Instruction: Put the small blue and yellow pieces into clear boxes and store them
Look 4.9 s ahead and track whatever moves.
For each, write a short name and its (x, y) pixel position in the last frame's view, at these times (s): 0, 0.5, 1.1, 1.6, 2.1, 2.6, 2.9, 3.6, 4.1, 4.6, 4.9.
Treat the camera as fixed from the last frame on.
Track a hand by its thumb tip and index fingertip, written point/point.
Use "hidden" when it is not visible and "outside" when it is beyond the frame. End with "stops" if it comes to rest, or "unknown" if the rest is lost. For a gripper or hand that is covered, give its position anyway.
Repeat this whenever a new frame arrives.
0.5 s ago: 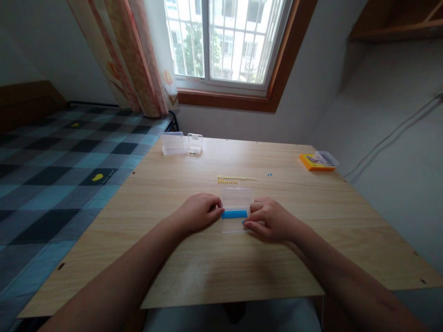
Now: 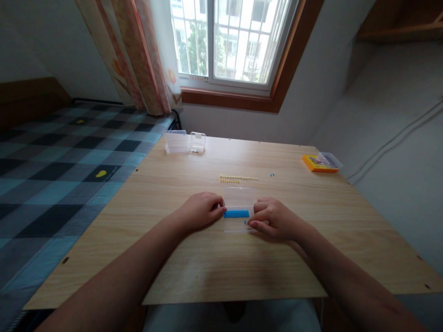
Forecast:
small blue piece: (246, 222) (246, 222) (244, 220) (245, 221) (247, 222) (250, 216) (250, 214) (251, 214) (251, 213) hidden hidden
right hand: (250, 225)/(257, 233) (250, 226)/(251, 232) (247, 222)/(246, 225) (253, 220)/(246, 222) (256, 224)/(250, 229) (256, 219)/(259, 225) (255, 217)/(258, 223) (255, 216)/(259, 223) (255, 214)/(256, 220) (259, 209)/(256, 212) (271, 193)/(266, 196)

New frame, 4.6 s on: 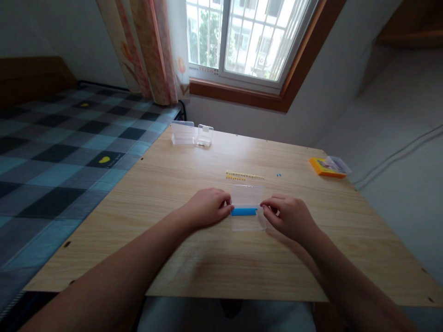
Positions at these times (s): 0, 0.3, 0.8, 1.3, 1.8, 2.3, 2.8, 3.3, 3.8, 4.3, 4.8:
small blue piece: (279, 174) (279, 174) (279, 174) (279, 174) (278, 174) (279, 179) (281, 180) (282, 182) (249, 220) stops
right hand: (265, 208)/(261, 211) (278, 193)/(272, 195) (282, 184)/(282, 172) (281, 173)/(281, 173) (278, 174)/(277, 175) (280, 179)/(279, 178) (280, 181)/(279, 180) (283, 181)/(280, 183) (255, 222)/(250, 225) (253, 221)/(247, 225) (255, 223)/(254, 231)

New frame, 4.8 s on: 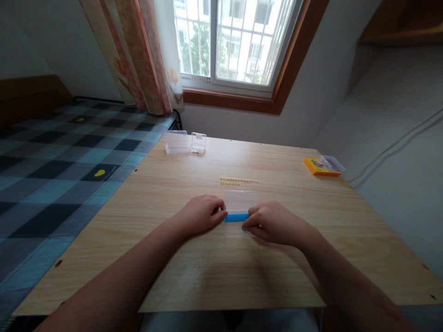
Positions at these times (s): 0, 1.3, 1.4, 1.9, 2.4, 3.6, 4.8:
small blue piece: (244, 228) (247, 225) (247, 225) (247, 225) (247, 225) (247, 225) (251, 215)
right hand: (250, 229)/(250, 237) (255, 216)/(259, 223) (255, 215)/(259, 222) (252, 213)/(255, 220) (253, 214)/(255, 222) (259, 227)/(257, 235) (256, 217)/(261, 226)

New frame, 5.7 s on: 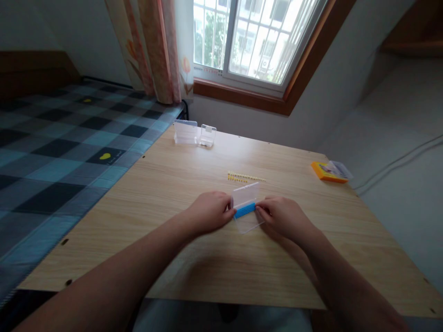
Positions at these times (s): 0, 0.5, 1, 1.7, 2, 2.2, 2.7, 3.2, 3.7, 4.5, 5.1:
clear hinged case with blue strip: (246, 209) (246, 210) (248, 209) (248, 215) (251, 216) (252, 216) (248, 213) (246, 213) (246, 213) (253, 211) (331, 172)
left hand: (234, 211)/(227, 215) (234, 211)/(227, 214) (233, 209)/(228, 213) (232, 203)/(237, 204) (231, 205)/(240, 205) (225, 209)/(241, 205) (235, 222)/(241, 204) (236, 218)/(240, 204) (237, 218)/(241, 205) (233, 192)/(236, 193) (232, 192)/(234, 194)
right hand: (258, 209)/(259, 216) (259, 209)/(260, 217) (269, 188)/(264, 185) (259, 206)/(253, 204) (258, 217)/(253, 210) (257, 223)/(254, 214) (250, 231)/(245, 215) (246, 232)/(246, 217) (245, 233)/(245, 217) (257, 226)/(250, 211) (324, 179)/(329, 172)

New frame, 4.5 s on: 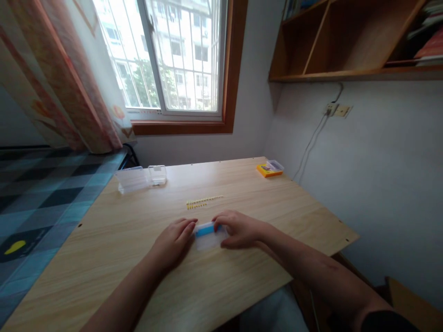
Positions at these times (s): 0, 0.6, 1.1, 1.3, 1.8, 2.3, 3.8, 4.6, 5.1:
clear hinged case with blue strip: (210, 235) (269, 173) (269, 167) stops
frosted clear hinged box: (132, 180) (132, 180) (132, 180) (132, 180) (132, 180) (132, 180) (132, 180) (132, 183) (117, 191)
left hand: (194, 224)/(200, 223) (194, 224)/(199, 224) (196, 227)/(199, 226) (196, 227)/(199, 226) (196, 227)/(199, 226) (198, 228)/(199, 227) (172, 222)/(177, 218) (132, 197)/(127, 190) (118, 198)/(119, 199)
right hand: (225, 245)/(216, 234) (268, 180)/(270, 172) (265, 170)/(270, 165) (263, 171)/(268, 166) (262, 170)/(268, 166) (263, 172)/(268, 161) (314, 303)/(276, 288) (236, 192)/(235, 205) unknown

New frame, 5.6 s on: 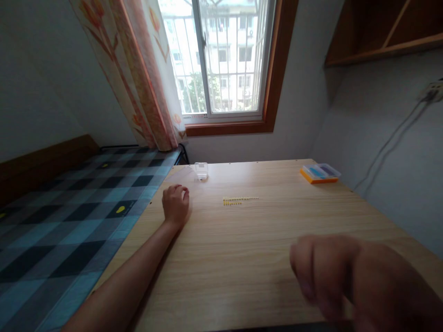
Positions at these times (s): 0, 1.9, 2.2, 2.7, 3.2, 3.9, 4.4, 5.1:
frosted clear hinged box: (181, 181) (259, 211) (252, 221) (247, 226) stops
right hand: outside (266, 201)/(262, 199) (257, 211)/(251, 211) (252, 223)/(245, 216) (256, 228)/(241, 214) stops

